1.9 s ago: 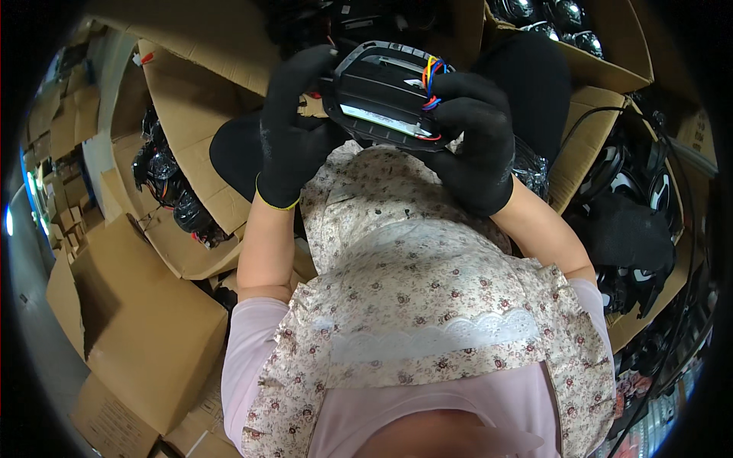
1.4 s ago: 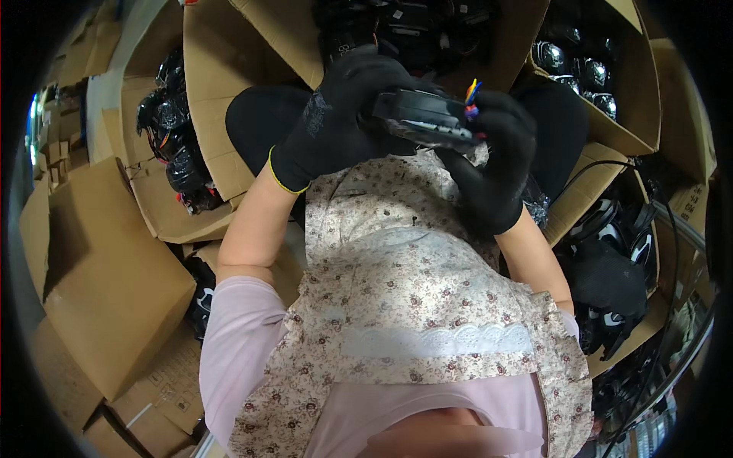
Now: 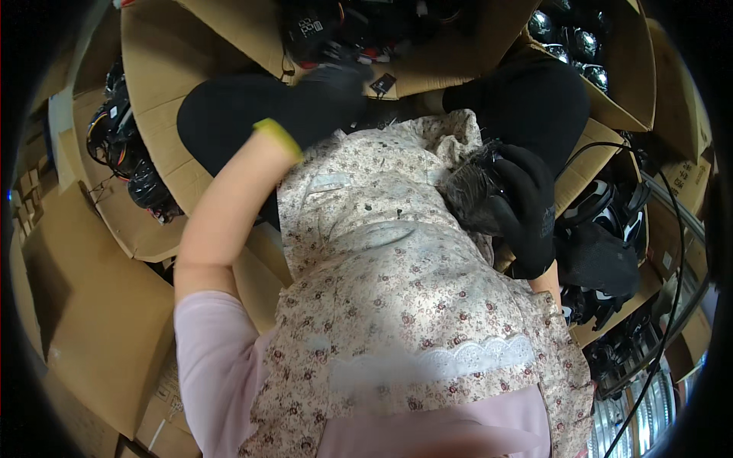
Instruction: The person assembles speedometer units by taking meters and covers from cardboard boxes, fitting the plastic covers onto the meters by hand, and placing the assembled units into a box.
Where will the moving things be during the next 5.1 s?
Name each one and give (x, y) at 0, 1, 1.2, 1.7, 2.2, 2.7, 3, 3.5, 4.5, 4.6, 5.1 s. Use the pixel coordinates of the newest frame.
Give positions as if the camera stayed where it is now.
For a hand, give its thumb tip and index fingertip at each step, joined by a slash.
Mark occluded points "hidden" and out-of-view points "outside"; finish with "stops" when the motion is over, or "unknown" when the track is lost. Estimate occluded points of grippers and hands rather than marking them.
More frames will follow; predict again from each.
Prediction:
black speedometer with wires: hidden hidden hidden hidden (432, 40) (374, 17) hidden hidden hidden hidden hidden
black speedometer with wires: hidden hidden hidden hidden hidden hidden hidden outside (458, 102) (459, 104) (467, 105)
stack of clear plastic covers: (475, 192) (480, 191) (478, 187) (480, 189) (478, 187) (481, 184) (480, 181) (489, 190) (489, 198) (489, 199) (497, 198)
left hand: (358, 96)/(368, 88) (381, 146)/(375, 146) (380, 144)/(374, 143) (381, 133)/(376, 131) (346, 32)/(347, 33) (354, 28)/(354, 8) outside outside (425, 78)/(447, 66) (425, 78)/(447, 66) (438, 88)/(453, 70)
right hand: (495, 199)/(501, 161) (479, 230)/(506, 194) (482, 225)/(505, 187) (492, 208)/(507, 179) (490, 197)/(506, 173) (490, 202)/(514, 178) (468, 220)/(506, 178) (480, 229)/(510, 210) (494, 220)/(517, 192) (492, 221)/(514, 195) (479, 231)/(495, 213)

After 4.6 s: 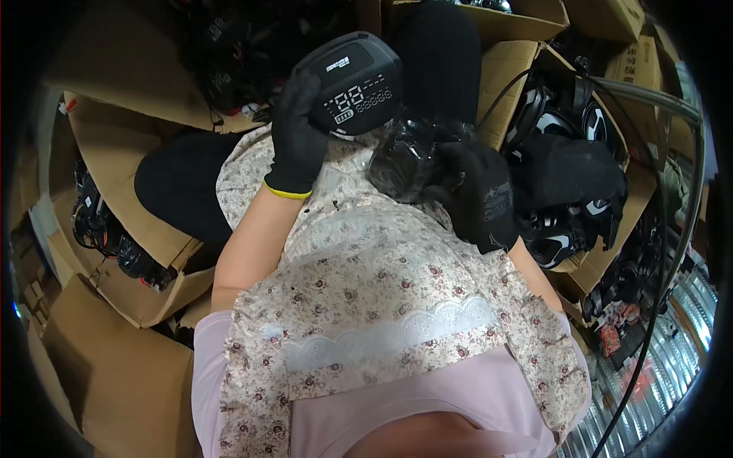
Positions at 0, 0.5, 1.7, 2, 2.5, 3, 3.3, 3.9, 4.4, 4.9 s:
black speedometer with wires: (349, 85) (353, 83) (316, 67) (319, 56) (320, 59) (329, 90) (332, 97) (318, 68) (326, 82) (312, 89)
clear plastic meter cover: (410, 157) (411, 154) (336, 88) (329, 67) (325, 62) (329, 96) (334, 103) (320, 75) (326, 85) (309, 104)
stack of clear plastic covers: (418, 163) (424, 157) (401, 162) stops
left hand: (304, 77)/(323, 57) (315, 80)/(326, 57) (296, 86)/(306, 53) (268, 90)/(272, 56) (286, 97)/(278, 64) (314, 121)/(300, 91) (322, 121)/(306, 92) (283, 90)/(259, 47) (311, 92)/(300, 61) (291, 118)/(279, 76)
right hand: (434, 184)/(443, 147) (422, 199)/(427, 174) (384, 73)/(370, 60) (395, 62)/(376, 54) (381, 74)/(373, 50) (370, 73)/(358, 60) (366, 84)/(358, 75) (340, 81)/(340, 56) (337, 85)/(333, 66) (317, 127)/(325, 67)

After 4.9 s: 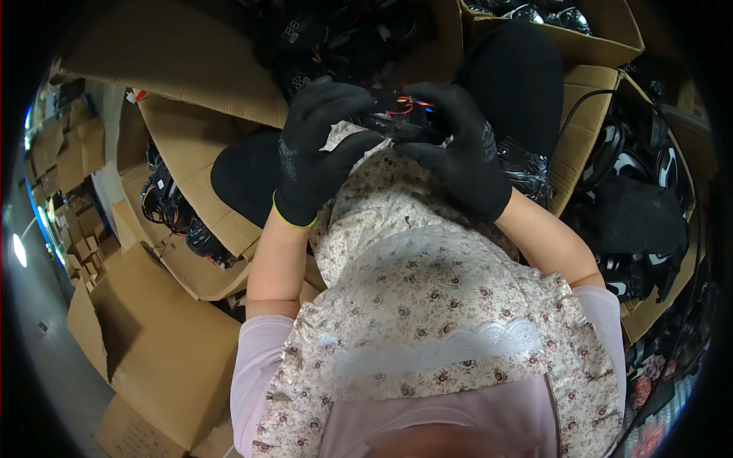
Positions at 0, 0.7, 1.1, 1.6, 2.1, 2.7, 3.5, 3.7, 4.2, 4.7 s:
black speedometer with wires: (395, 118) (335, 110) (84, 298) (188, 242) (198, 238) stops
clear plastic meter cover: (392, 133) (338, 126) (86, 301) (188, 242) (198, 238) stops
black speedometer with wires: hidden hidden (301, 87) (301, 87) (297, 37) (344, 88) (250, 115) (299, 56) (382, 102) (388, 73)
clear plastic meter cover: hidden hidden hidden hidden (494, 175) (415, 84) (415, 107) (380, 142) (378, 132) (397, 87)
stack of clear plastic covers: (522, 172) (522, 172) (522, 172) (522, 172) (490, 187) (479, 193) stops
left hand: (374, 138)/(363, 98) (293, 146)/(275, 126) (105, 339)/(89, 317) (151, 216)/(140, 217) (322, 53)/(307, 37) (333, 71)/(322, 49) (205, 131)/(225, 86) (294, 103)/(322, 72) (323, 115)/(326, 86) (312, 91)/(349, 61)
right hand: (399, 150)/(407, 92) (420, 126)/(428, 67) (434, 111)/(434, 71) (498, 140)/(497, 112) (483, 215)/(483, 183) (485, 74)/(454, 52) (487, 84)/(438, 68) (453, 127)/(416, 102) (427, 121)/(410, 109) (457, 83)/(433, 65)

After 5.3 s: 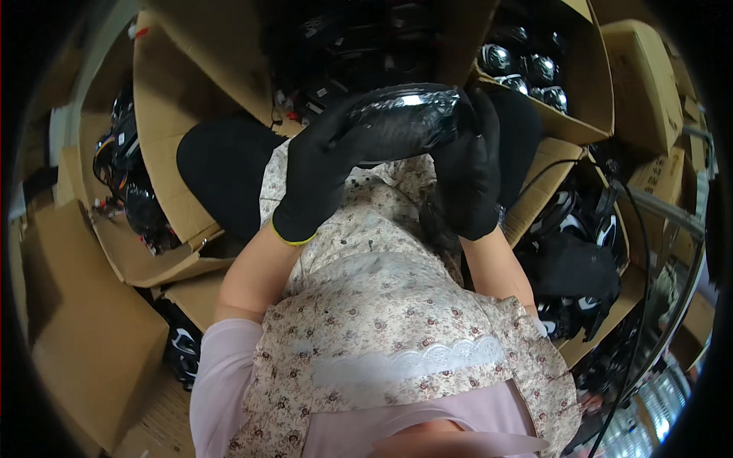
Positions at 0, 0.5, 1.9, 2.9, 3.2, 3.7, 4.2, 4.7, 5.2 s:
black speedometer with wires: (407, 118) (418, 141) (410, 137) (393, 159) (313, 106) (106, 195) (126, 198) stops
clear plastic meter cover: (407, 125) (401, 146) (400, 150) (383, 171) (300, 120) (107, 191) (126, 198) stops
black speedometer with wires: hidden hidden hidden hidden hidden (323, 27) (311, 32) (307, 24) (403, 94)
left hand: (374, 130)/(372, 96) (392, 147)/(382, 109) (396, 168)/(380, 110) (390, 181)/(384, 155) (273, 124)/(264, 101) (89, 180)/(91, 170) (292, 28)/(297, 15) (290, 25)/(293, 10) (352, 88)/(358, 81)
right hand: (462, 129)/(453, 100) (437, 145)/(433, 132) (394, 170)/(437, 98) (386, 179)/(410, 138) (396, 171)/(415, 133) (458, 224)/(467, 196) (447, 252)/(475, 216) (450, 259)/(477, 229) (494, 230)/(494, 202)

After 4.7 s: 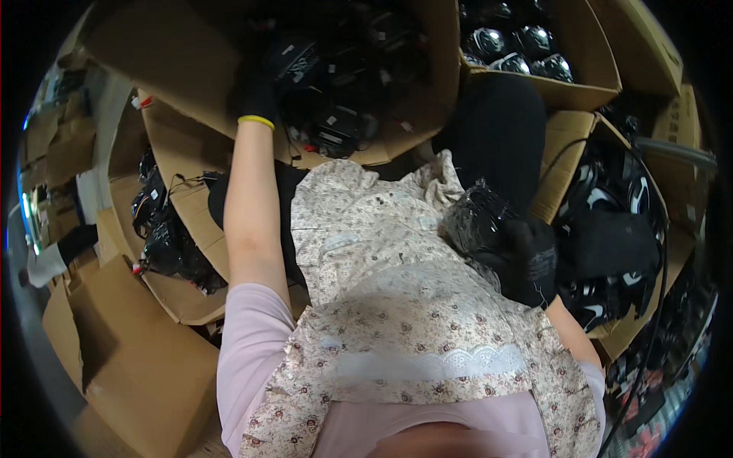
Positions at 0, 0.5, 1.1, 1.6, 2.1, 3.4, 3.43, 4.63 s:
black speedometer with wires: (293, 63) (384, 115) (408, 133) (397, 126) (411, 146) (414, 142) (414, 142) (408, 154)
clear plastic meter cover: (479, 221) (488, 216) (415, 135) (399, 124) (412, 153) (410, 145) (410, 145) (400, 168)
left hand: (283, 64)/(281, 49) (347, 116)/(354, 107) (357, 149)/(367, 123) (382, 172)/(370, 142) (388, 156)/(374, 142) (394, 136)/(392, 108) (394, 136)/(393, 107) (407, 178)/(397, 152)
right hand: (481, 259)/(501, 223) (514, 222)/(511, 194) (460, 144)/(447, 124) (459, 129)/(469, 92) (436, 143)/(434, 127) (410, 155)/(415, 120) (409, 156)/(415, 120) (406, 172)/(411, 127)

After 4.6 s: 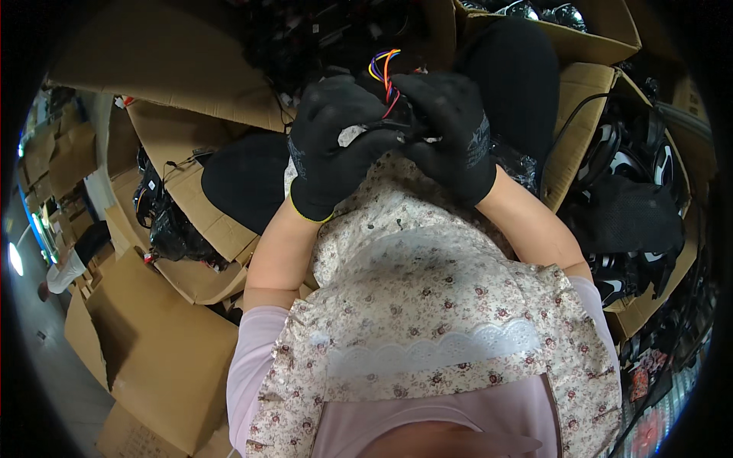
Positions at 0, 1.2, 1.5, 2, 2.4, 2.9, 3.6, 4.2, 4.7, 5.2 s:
black speedometer with wires: (387, 114) (395, 107) (399, 99) (393, 115) (384, 108) (371, 110) (111, 280) (151, 220) hidden hidden
clear plastic meter cover: (387, 129) (398, 124) (399, 111) (393, 126) (384, 128) (383, 142) (110, 288) (151, 220) hidden hidden
stack of clear plastic covers: (513, 166) (513, 166) (513, 166) (513, 166) (513, 166) (513, 166) (513, 166) (475, 176) (478, 181) (483, 177)
left hand: (398, 140)/(381, 112) (360, 140)/(361, 103) (371, 107)/(361, 76) (396, 132)/(379, 109) (398, 136)/(352, 70) (375, 147)/(353, 90) (120, 259)/(107, 259) (170, 195)/(143, 205) (315, 30)/(308, 14) (295, 52)/(298, 39)
right hand: (397, 132)/(394, 82) (414, 131)/(423, 72) (420, 109)/(426, 68) (401, 140)/(402, 86) (391, 147)/(400, 86) (414, 141)/(414, 83) (437, 106)/(432, 71) (504, 156)/(506, 123) (482, 202)/(480, 167) (495, 204)/(517, 155)

